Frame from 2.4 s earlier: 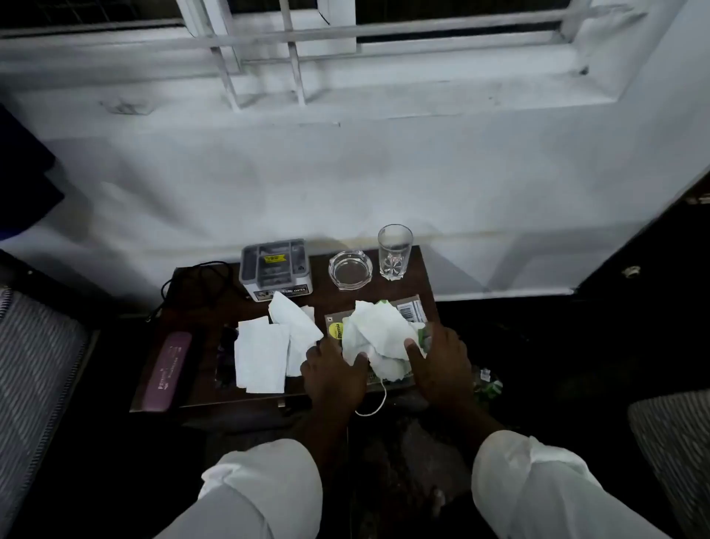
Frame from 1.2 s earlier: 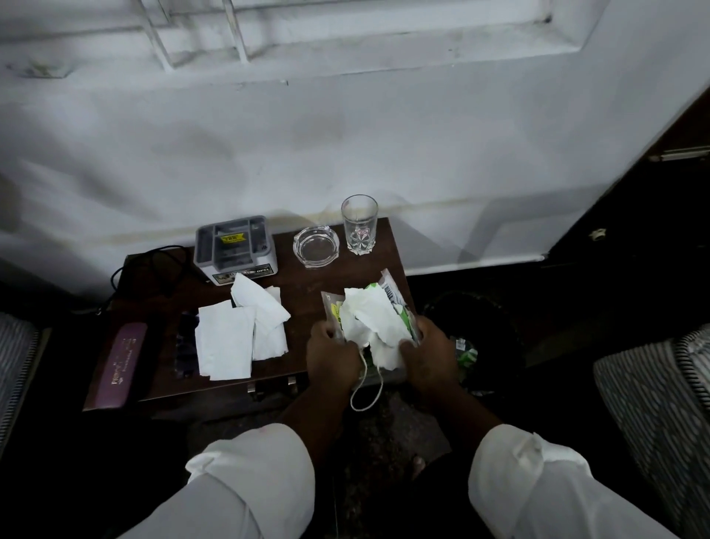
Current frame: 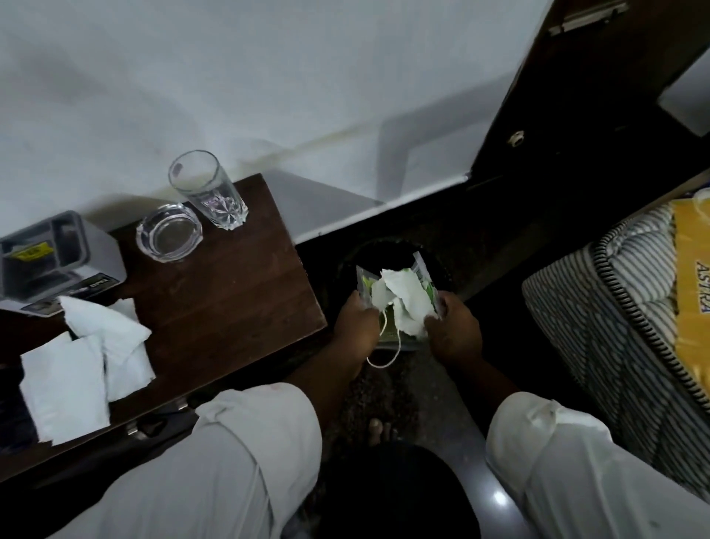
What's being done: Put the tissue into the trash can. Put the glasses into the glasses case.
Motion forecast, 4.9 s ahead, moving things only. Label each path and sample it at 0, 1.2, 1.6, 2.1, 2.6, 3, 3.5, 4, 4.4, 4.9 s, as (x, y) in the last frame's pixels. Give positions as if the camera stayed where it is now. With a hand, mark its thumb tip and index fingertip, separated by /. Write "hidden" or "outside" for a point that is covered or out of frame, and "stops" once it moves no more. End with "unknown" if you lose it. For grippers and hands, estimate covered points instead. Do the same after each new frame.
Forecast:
bundle of used tissues and plastic wrapper: (399, 300) hidden (378, 313) stops
purple glasses case: outside outside outside outside outside outside outside outside (38, 436) (54, 429)
left hand: (374, 310)/(372, 297) (281, 349)/(281, 324) (124, 405)/(133, 373) outside outside outside outside outside outside outside
right hand: (429, 319)/(436, 296) (298, 325)/(304, 284) (142, 376)/(137, 322) outside outside outside outside outside outside/(16, 439) outside/(48, 410)

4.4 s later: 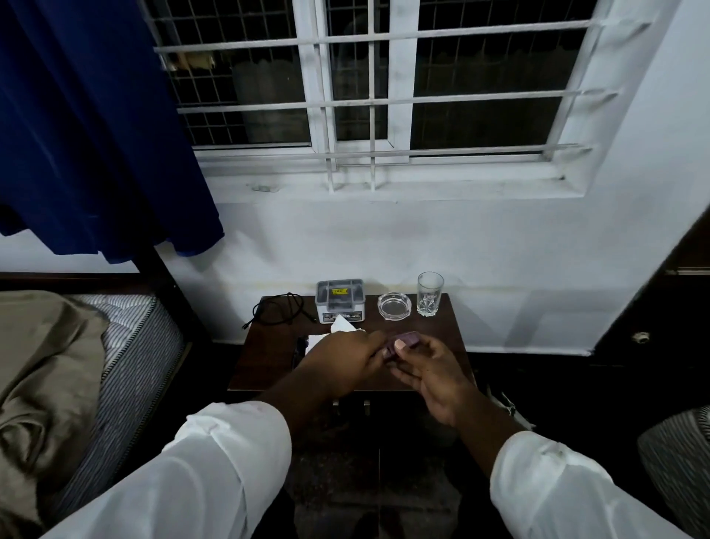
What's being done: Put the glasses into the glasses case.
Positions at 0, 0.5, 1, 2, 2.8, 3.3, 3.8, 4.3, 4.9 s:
purple glasses case: (397, 346) (393, 349) (329, 355) (250, 374) (276, 358) (331, 339) (349, 347) (350, 345) (351, 356)
dark blue-framed glasses: (300, 349) (300, 349) (297, 354) (293, 363) (304, 317) (331, 355) (352, 368) (351, 361) (351, 371)
left hand: (388, 351)/(379, 343) (385, 345)/(380, 342) (298, 350)/(312, 355) (211, 369)/(227, 375) (239, 348)/(255, 350) (302, 325)/(327, 333) (327, 331)/(351, 339) (313, 330)/(336, 332) (309, 331)/(342, 337)
right hand: (396, 345)/(399, 341) (398, 351)/(402, 339) (354, 365)/(356, 337) (294, 353)/(283, 356) (311, 314)/(297, 314) (342, 344)/(334, 341) (359, 358)/(349, 351) (391, 307)/(384, 302) (373, 320)/(363, 340)

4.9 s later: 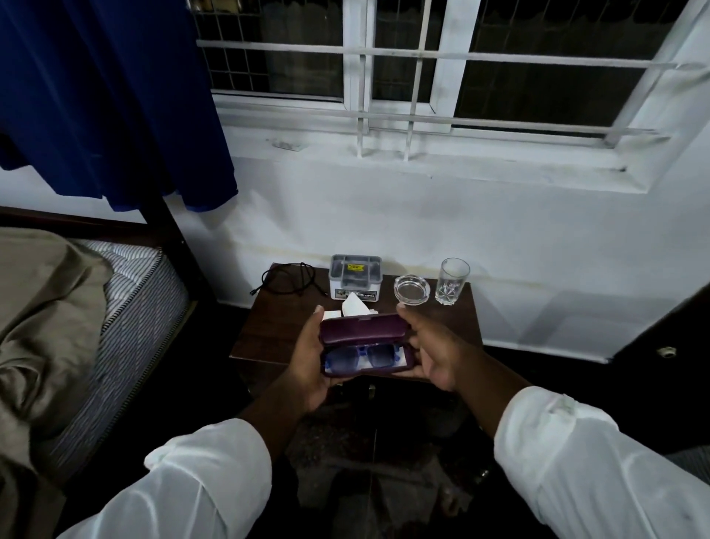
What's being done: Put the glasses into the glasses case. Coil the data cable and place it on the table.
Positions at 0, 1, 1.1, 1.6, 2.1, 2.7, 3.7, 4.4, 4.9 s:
purple glasses case: (366, 343) (323, 337) (317, 334) (275, 330) (267, 333) stops
black data cable: (288, 279) (288, 279) (288, 279) (288, 279) (288, 279) (288, 279) (287, 277) (297, 255) (302, 147)
left hand: (323, 310)/(357, 321) (303, 338)/(306, 327) (298, 335)/(300, 327) (271, 352)/(256, 336) (268, 352)/(250, 340) (274, 350)/(251, 342) (272, 334)/(241, 332) (271, 296)/(259, 286) (264, 134)/(258, 96)
right hand: (395, 307)/(381, 326) (343, 325)/(342, 321) (337, 321)/(337, 317) (293, 313)/(302, 313) (282, 318)/(288, 315) (278, 321)/(288, 311) (294, 284)/(308, 280) (308, 238)/(304, 234) (311, 118)/(308, 111)

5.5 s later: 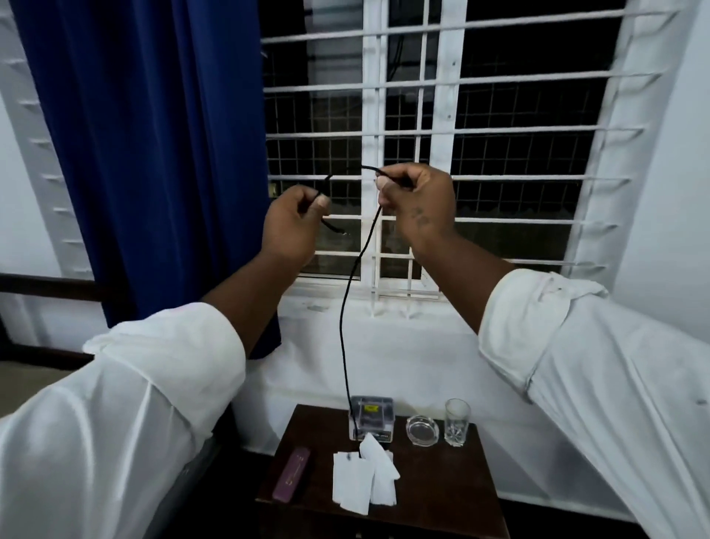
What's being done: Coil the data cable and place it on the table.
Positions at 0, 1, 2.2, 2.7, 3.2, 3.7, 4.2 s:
black data cable: (368, 228) (433, 295) (412, 289) (383, 335) (398, 335) (358, 337) (383, 353)
left hand: (321, 199)/(326, 208) (371, 207)/(392, 218) (402, 248)/(414, 261) (381, 316)/(385, 330) (395, 321)/(409, 336) (356, 305)/(361, 317) (383, 341)/(395, 358)
right hand: (384, 183)/(383, 178) (443, 322)/(438, 324) (434, 308)/(422, 310) (405, 324)/(401, 337) (432, 303)/(429, 315) (393, 362)/(388, 374) (404, 308)/(400, 320)

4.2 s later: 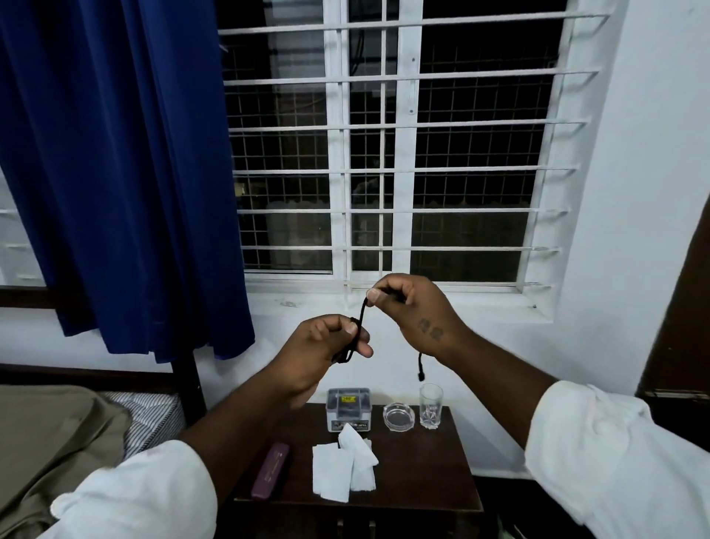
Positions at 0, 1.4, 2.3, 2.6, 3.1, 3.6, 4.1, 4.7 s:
black data cable: (353, 337) (348, 350) (365, 370) (361, 369) (360, 361) (359, 363) (358, 368) (359, 361)
left hand: (353, 325)/(365, 341) (353, 331)/(357, 348) (358, 336)/(364, 359) (354, 334)/(360, 357) (349, 327)/(354, 349) (350, 330)/(355, 353) (350, 333)/(355, 355) (348, 326)/(353, 347)
right hand: (371, 291)/(368, 303) (359, 341)/(363, 345) (369, 334)/(362, 332) (383, 317)/(380, 319) (372, 332)/(365, 337) (367, 372)/(365, 341) (359, 377)/(356, 340) (359, 348)/(359, 332)

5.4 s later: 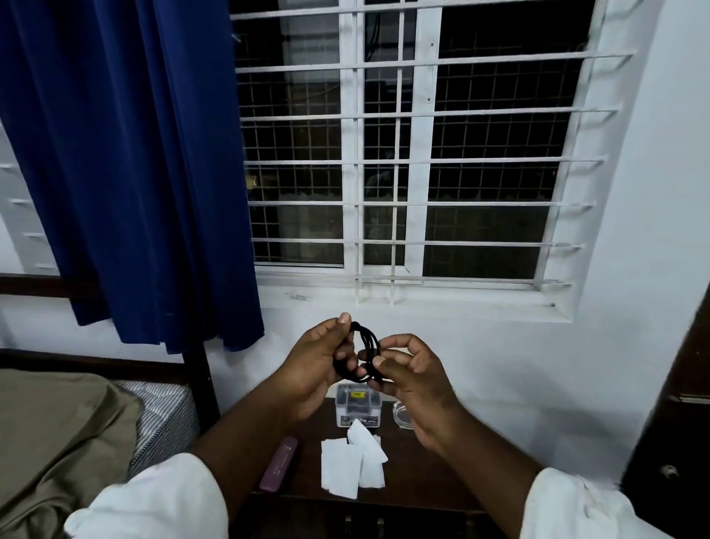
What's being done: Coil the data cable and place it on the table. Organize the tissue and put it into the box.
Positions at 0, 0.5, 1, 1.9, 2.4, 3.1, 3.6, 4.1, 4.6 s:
black data cable: (357, 352) (356, 365) (321, 398) (297, 413) stops
left hand: (350, 316)/(353, 340) (338, 349)/(348, 355) (310, 399)/(310, 399) (287, 409)/(286, 407) (288, 407)/(287, 403) (264, 436)/(274, 422) (300, 460)/(283, 441) (302, 462)/(286, 444) (349, 461)/(334, 453)
right hand: (375, 359)/(380, 348) (372, 369)/(379, 363) (338, 398)/(342, 395) (306, 417)/(309, 413) (308, 415)/(310, 409) (305, 440)/(303, 425) (323, 453)/(319, 443) (375, 459)/(375, 451) (377, 446)/(385, 445)

